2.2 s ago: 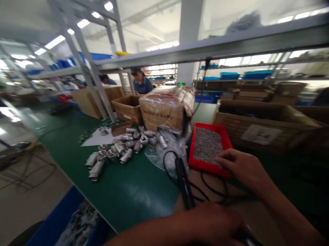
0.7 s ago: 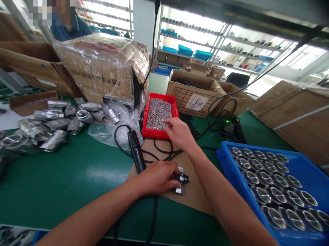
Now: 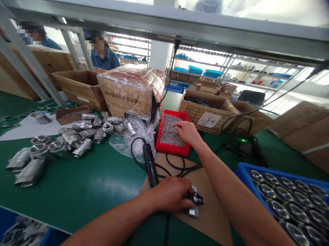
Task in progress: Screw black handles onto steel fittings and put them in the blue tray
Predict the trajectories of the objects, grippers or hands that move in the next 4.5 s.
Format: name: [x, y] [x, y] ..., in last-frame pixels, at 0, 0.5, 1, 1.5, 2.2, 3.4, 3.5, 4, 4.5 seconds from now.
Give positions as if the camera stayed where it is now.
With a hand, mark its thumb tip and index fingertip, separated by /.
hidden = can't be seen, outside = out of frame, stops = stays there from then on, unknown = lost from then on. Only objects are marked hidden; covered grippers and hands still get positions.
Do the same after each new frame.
black electric screwdriver: [151, 166] [151, 166] [151, 166] [151, 166] hidden [225, 179] [224, 179] [229, 179] [224, 177]
steel valve fitting: [194, 204] [193, 205] [195, 205] [195, 205] [199, 202] [202, 204] stops
black valve handle: [196, 199] [196, 199] [194, 196] [196, 198] [199, 198] stops
left hand: [195, 210]/[192, 196] [193, 206]/[190, 197] stops
right hand: [176, 127]/[172, 127] [198, 191]/[197, 191] [192, 195]/[195, 192] [196, 207]/[194, 192] [198, 209]/[197, 194] stops

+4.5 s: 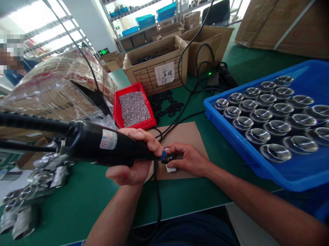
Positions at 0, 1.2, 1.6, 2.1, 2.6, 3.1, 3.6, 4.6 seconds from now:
black electric screwdriver: [112, 146] [106, 146] [118, 147] [122, 146] [121, 140] [104, 141] [120, 142] [133, 144]
left hand: [109, 171]/[145, 139] [87, 189]/[143, 136] [97, 187]/[152, 140] [111, 190]/[157, 140] [116, 183]/[157, 135] [90, 183]/[142, 133] [116, 173]/[148, 132] [126, 162]/[142, 134]

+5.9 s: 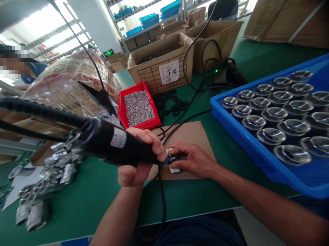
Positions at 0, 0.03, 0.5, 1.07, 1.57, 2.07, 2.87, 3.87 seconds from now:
black electric screwdriver: [120, 146] [122, 147] [109, 148] [125, 146] [129, 146] [128, 144] [129, 139] [115, 137]
black valve handle: [173, 158] [173, 158] [173, 158] [178, 157] [180, 156] [180, 157] [179, 156] [172, 158]
left hand: [114, 177]/[148, 143] [117, 178]/[149, 143] [108, 182]/[146, 143] [127, 175]/[157, 141] [176, 156]/[167, 131] [167, 169]/[160, 132] [151, 164]/[158, 135] [125, 153]/[142, 131]

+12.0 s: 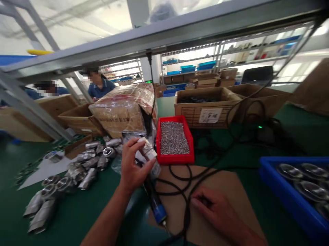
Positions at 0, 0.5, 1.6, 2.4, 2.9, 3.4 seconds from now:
steel valve fitting: [147, 150] [227, 233] hidden hidden [211, 215] [213, 221]
black valve handle: hidden hidden hidden hidden [201, 205] [211, 211]
left hand: [154, 158]/[146, 144] outside/[233, 216] [212, 167]/[207, 165] unknown
right hand: [195, 200]/[195, 202] [220, 194]/[213, 185] unknown

